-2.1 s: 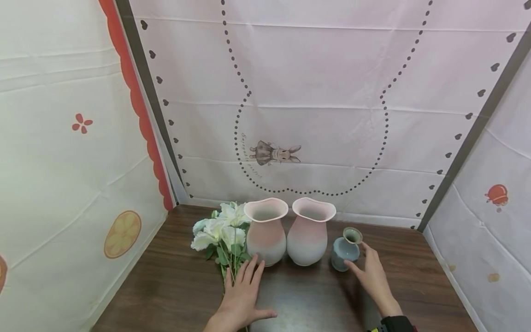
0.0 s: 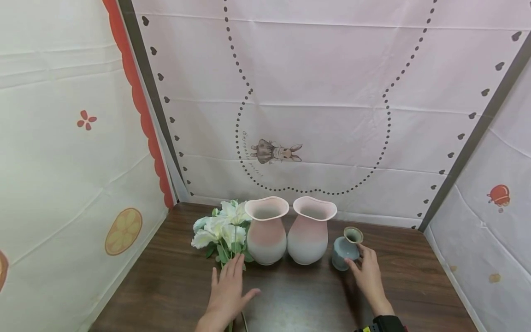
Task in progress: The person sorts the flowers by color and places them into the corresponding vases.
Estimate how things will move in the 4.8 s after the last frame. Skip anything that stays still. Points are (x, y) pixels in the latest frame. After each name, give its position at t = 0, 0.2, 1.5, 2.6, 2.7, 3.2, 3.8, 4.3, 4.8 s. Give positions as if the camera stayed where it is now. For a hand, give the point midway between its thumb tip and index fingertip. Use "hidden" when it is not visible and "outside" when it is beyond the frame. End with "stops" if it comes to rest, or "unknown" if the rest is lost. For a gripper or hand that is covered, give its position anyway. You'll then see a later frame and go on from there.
white and yellow iris flower: (235, 214) (235, 214) (235, 214) (234, 214) (234, 214) (233, 215) (231, 214) (230, 209) (228, 204)
left hand: (242, 270) (236, 265) (222, 250) (223, 252) (224, 253) (225, 255) (224, 255) (223, 251) (221, 247)

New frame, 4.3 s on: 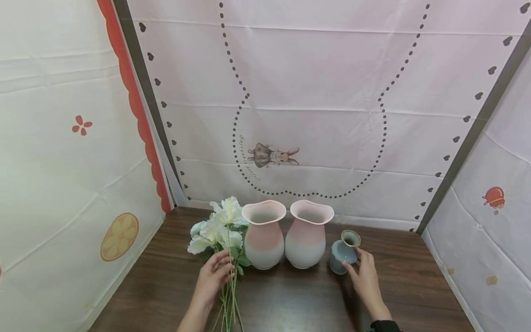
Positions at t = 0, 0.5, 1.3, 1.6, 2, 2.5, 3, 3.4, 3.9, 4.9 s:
white and yellow iris flower: (227, 213) (225, 208) (220, 198) (220, 195) (225, 194) (233, 196) (244, 201) (252, 203) (264, 203) (284, 207)
left hand: (220, 256) (218, 251) (216, 246) (217, 245) (221, 245) (229, 246) (237, 251) (242, 253) (252, 253) (268, 255)

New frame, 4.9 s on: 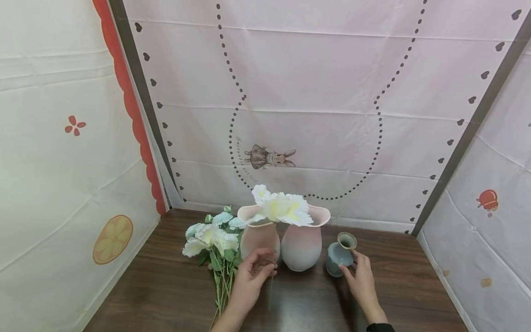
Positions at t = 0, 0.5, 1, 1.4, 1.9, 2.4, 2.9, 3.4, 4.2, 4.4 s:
white and yellow iris flower: (280, 208) (282, 206) (275, 196) (266, 185) (262, 169) (255, 154) (253, 141) (247, 127) stops
left hand: (264, 257) (266, 254) (260, 245) (255, 236) (251, 221) (246, 208) (243, 196) (239, 183) stops

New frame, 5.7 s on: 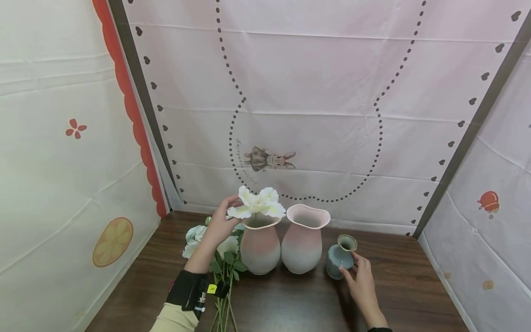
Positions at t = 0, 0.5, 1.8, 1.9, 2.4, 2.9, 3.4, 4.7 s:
white and yellow iris flower: (197, 240) (197, 240) (197, 240) (197, 240) (197, 240) (197, 240) (204, 238) (202, 226)
left hand: (231, 204) (220, 205) (203, 235) (201, 234) (198, 242) (202, 253) (203, 254) (202, 245)

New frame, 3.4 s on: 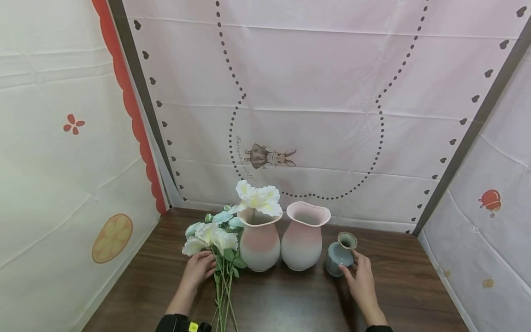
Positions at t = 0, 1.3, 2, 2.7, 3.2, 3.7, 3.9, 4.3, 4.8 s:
white and yellow iris flower: (203, 236) (200, 224) (202, 203) (191, 185) (175, 184) (150, 185) (129, 192) (118, 195) (132, 189)
left hand: (202, 251) (202, 242) (204, 229) (198, 217) (191, 214) (177, 210) (167, 210) (161, 208) (171, 205)

